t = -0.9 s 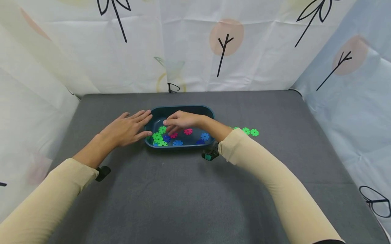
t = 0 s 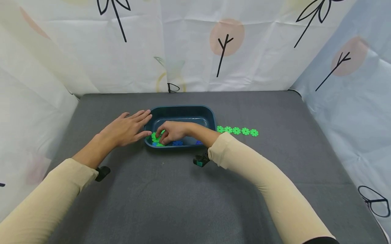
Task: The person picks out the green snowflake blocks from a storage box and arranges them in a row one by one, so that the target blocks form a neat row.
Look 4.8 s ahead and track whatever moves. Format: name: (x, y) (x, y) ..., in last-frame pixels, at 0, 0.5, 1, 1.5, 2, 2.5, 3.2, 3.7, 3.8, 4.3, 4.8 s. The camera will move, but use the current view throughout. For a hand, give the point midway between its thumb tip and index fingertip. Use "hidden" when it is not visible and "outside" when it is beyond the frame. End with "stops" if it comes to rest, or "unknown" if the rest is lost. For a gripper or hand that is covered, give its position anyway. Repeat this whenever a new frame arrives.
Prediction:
green snowflake block: (160, 144) (166, 143) (172, 143) (178, 143) (202, 131) (242, 119) (265, 128) (263, 132) stops
right hand: (157, 141) (159, 144) (166, 143) (177, 141) (202, 126) (244, 113) (268, 124) (266, 127) (266, 128) (264, 124) (244, 103)

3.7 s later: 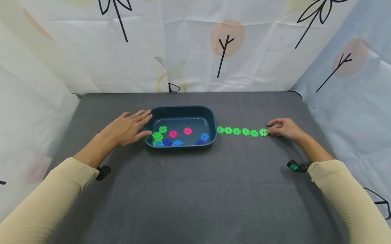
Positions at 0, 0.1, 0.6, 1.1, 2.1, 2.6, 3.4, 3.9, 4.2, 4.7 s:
right hand: (267, 128) (266, 129) (265, 124) (245, 103) (179, 109) (164, 121) (155, 132) (151, 138) (152, 139) (156, 140)

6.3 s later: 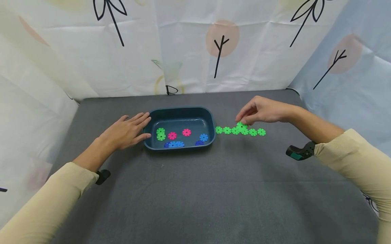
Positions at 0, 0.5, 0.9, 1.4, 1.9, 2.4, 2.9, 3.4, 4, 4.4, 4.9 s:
green snowflake block: (242, 127) (269, 115) (270, 122) (270, 128) (269, 132) stops
right hand: (239, 122) (271, 110) (274, 118) (274, 124) (273, 128) (274, 120) (241, 97) (200, 103) (169, 120) (163, 127) (158, 127)

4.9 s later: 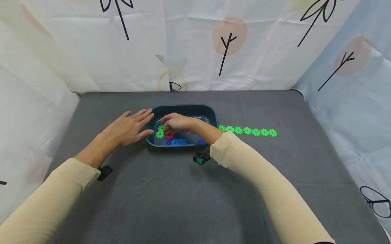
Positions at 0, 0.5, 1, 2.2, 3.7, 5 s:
green snowflake block: (160, 134) (154, 139) (153, 140) (167, 138) (267, 106) (282, 132)
pink snowflake block: (169, 136) (163, 141) hidden (163, 142) stops
right hand: (161, 124) (155, 134) (152, 138) (166, 135) (270, 101) (287, 129)

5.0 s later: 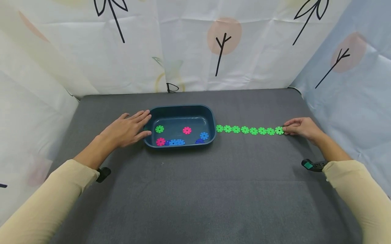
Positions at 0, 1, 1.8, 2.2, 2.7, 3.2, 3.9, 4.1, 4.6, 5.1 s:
green snowflake block: (159, 129) (159, 129) (159, 129) (159, 129) (159, 129) (156, 135) (157, 144) hidden hidden hidden
right hand: (284, 127) (244, 101) (182, 103) (170, 113) (162, 120) (154, 128) (154, 138) (154, 141) (154, 143) (157, 140)

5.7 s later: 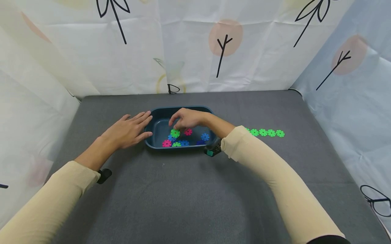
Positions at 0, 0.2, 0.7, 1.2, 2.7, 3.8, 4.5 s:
green snowflake block: (175, 133) (185, 125) (221, 117) (254, 115) (290, 134) hidden (288, 134)
right hand: (171, 127) (181, 120) (219, 110) (255, 108) (292, 130) (227, 96) (188, 109)

